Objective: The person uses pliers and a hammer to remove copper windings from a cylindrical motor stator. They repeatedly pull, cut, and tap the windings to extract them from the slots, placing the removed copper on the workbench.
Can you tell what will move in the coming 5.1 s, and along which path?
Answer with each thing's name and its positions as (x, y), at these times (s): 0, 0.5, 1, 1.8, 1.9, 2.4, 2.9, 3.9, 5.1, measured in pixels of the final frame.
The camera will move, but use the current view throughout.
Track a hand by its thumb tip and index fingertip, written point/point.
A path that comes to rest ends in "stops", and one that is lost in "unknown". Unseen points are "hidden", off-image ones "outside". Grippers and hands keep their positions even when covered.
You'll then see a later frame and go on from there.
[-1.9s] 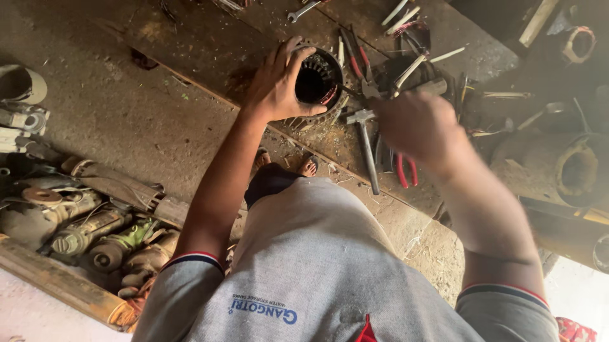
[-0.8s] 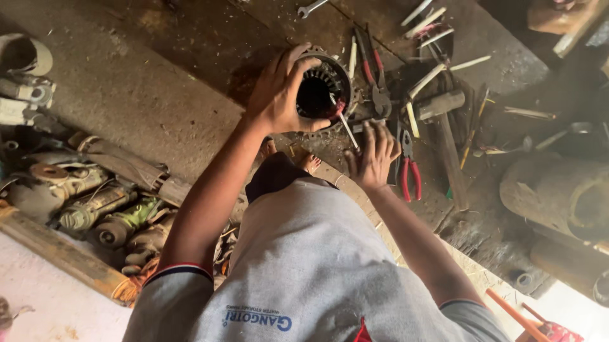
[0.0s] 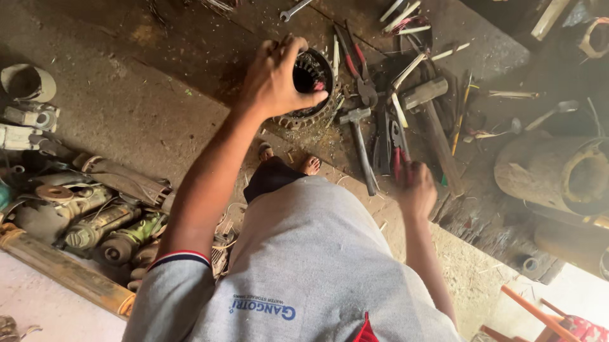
cylindrical motor stator: (306, 85) (313, 90) (313, 84) (320, 78) (321, 79) (321, 58) (315, 62) (314, 62) (317, 72)
red-handled screwdriver: (404, 152) (431, 148) stops
red-handled combination pliers: (397, 150) (403, 152) (372, 124) (377, 86) (367, 93) (363, 96) (362, 87) (380, 78) (327, 135)
copper winding bundle: (319, 86) (317, 72) (327, 78) (339, 80) (341, 83) (349, 89) (342, 84) (349, 69) (358, 92)
left hand: (323, 97)/(303, 49) (316, 79)/(300, 61) (325, 84)/(312, 95) (337, 83)/(328, 87) (341, 81)/(330, 85) (352, 97)/(336, 92) (344, 87)/(333, 90) (339, 80)/(329, 85) (352, 107)/(344, 92)
right hand: (398, 167)/(409, 169) (398, 164)/(410, 161) (368, 146)/(372, 134) (378, 110)/(381, 94) (369, 110)/(380, 95) (361, 108)/(376, 104) (356, 105)/(392, 84) (382, 93)/(405, 71) (320, 142)/(332, 138)

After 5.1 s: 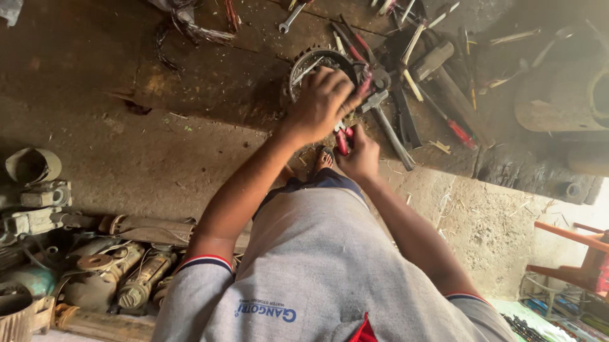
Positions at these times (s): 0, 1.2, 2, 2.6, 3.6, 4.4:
cylindrical motor stator: (321, 81) (336, 88) (336, 88) (275, 120) (274, 105) (252, 97)
red-handled screwdriver: (447, 119) (447, 119) (447, 119) (418, 138) (278, 146) (320, 121)
red-handled combination pliers: (343, 135) (389, 162) (402, 134) (389, 114) stops
copper winding bundle: (363, 85) hidden (434, 89) stops
right hand: (337, 143)/(348, 135) (388, 184)/(395, 160) (396, 147)/(409, 129) (426, 139)/(437, 136) (368, 133)/(349, 122) (381, 123)/(367, 109)

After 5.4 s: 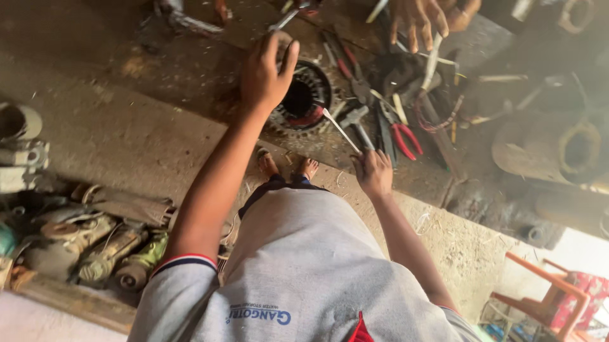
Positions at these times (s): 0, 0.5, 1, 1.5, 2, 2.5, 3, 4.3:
cylindrical motor stator: (301, 98) (306, 93) (308, 98) (306, 98) (299, 93) (298, 91) (298, 97) (316, 101)
red-handled screwdriver: (354, 145) (435, 158) stops
red-handled combination pliers: (401, 131) (400, 129) (400, 136) (359, 119) (344, 117) (344, 107) (341, 126) (376, 131)
copper winding bundle: (310, 116) (317, 107) (316, 98) (316, 98) (319, 94) (315, 93) (327, 105) (335, 83)
left hand: (300, 50)/(288, 42) (326, 127)/(295, 60) (316, 102)/(297, 73) (315, 101)/(300, 94) (327, 96)/(311, 94) (321, 99)/(308, 95) (338, 95)/(318, 104) (324, 54)/(306, 87)
right hand: (357, 157)/(365, 155) (403, 144)/(412, 131) (401, 153)/(400, 138) (366, 139)/(372, 123) (349, 123)/(367, 106) (351, 120)/(369, 85) (340, 116)/(348, 103) (368, 146)/(363, 126)

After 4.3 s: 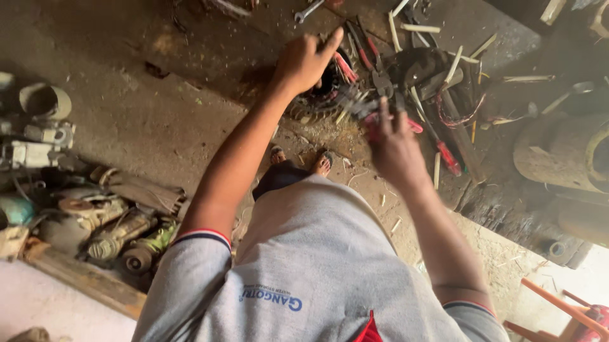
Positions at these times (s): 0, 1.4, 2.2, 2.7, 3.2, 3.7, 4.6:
cylindrical motor stator: (324, 85) (322, 71) (328, 76) (322, 78) (322, 78) (322, 78) (295, 83)
red-handled screwdriver: (438, 141) (438, 141) (438, 141) (438, 141) (438, 141) (438, 141) (358, 128)
red-handled combination pliers: (381, 116) (344, 129) (340, 134) (378, 130) (424, 186) (404, 151) (402, 146)
copper winding bundle: (344, 68) (361, 76) (372, 90) (444, 52) (486, 143) (441, 102) (441, 102)
left hand: (333, 38)/(315, 72) (372, 77)/(359, 77) (373, 104)/(367, 83) (421, 88)/(443, 58) (478, 153)/(476, 145) (413, 130)/(418, 113) (288, 31)/(272, 9)
right hand: (372, 132)/(369, 113) (342, 142)/(357, 115) (337, 132)/(350, 120) (380, 151)/(418, 108) (422, 212)/(450, 190) (413, 158)/(427, 146) (379, 144)/(355, 130)

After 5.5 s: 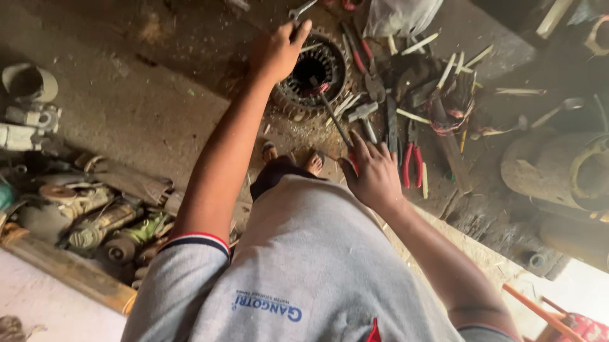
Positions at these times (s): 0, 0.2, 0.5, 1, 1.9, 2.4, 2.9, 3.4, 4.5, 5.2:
cylindrical motor stator: (310, 76) (312, 70) (316, 72) (323, 73) (313, 76) (328, 73) (327, 76) (329, 65) (331, 71) (327, 62)
red-handled screwdriver: (344, 138) (342, 134) (343, 120) (359, 113) (391, 101) stops
red-handled combination pliers: (412, 154) (412, 154) (412, 154) (419, 151) (420, 150) (350, 136) (342, 116) (343, 106) (355, 114) (342, 116)
copper winding bundle: (322, 88) (321, 83) (327, 91) (336, 86) (336, 86) (336, 86) (328, 82) (331, 75) (341, 86) (347, 87)
left hand: (304, 24)/(290, 32) (308, 21)/(294, 32) (312, 16)/(295, 34) (332, 56)/(314, 51) (340, 55)/(314, 79) (323, 64)/(319, 63) (328, 39)/(325, 34) (325, 29)/(323, 19) (345, 83)/(334, 72) (340, 105)/(330, 87)
right hand: (341, 158)/(351, 130) (348, 153)/(354, 138) (345, 125)/(350, 111) (391, 159)/(402, 149) (422, 166)/(419, 166) (351, 172)/(346, 140) (358, 146)/(352, 121) (356, 127)/(364, 116) (362, 139)/(351, 121) (332, 134)/(336, 121)

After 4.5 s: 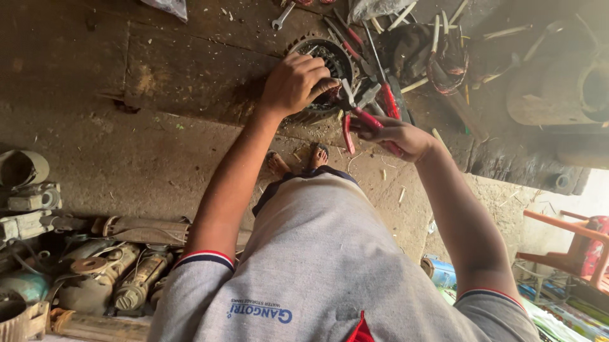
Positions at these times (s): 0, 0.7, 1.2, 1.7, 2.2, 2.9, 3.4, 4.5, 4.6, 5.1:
cylindrical motor stator: (319, 78) (313, 73) (312, 80) (309, 76) (292, 78) (305, 78) (299, 82) (318, 86) stops
red-handled combination pliers: (355, 114) (340, 117) (369, 139) (346, 117) (354, 130) (383, 147) (390, 155) (349, 128) (350, 123) (354, 111)
copper winding bundle: (334, 91) (338, 89) (346, 93) (337, 85) (329, 78) (321, 71) (321, 71) (331, 80) (334, 81) (332, 86)
left hand: (335, 85)/(321, 77) (337, 108)/(321, 93) (355, 89)/(326, 98) (344, 80)/(322, 95) (316, 87)/(304, 94) (301, 127)/(276, 96) (324, 117)/(289, 108) (332, 84)/(313, 73) (335, 86)/(319, 71) (340, 89)/(315, 88)
right hand: (367, 134)/(351, 119) (334, 134)/(334, 121) (367, 163)/(354, 143) (350, 133)/(335, 136) (360, 155)/(354, 135) (385, 173)/(377, 159) (393, 180)/(394, 153) (364, 153)/(343, 127) (365, 150)/(345, 124) (363, 137)/(349, 136)

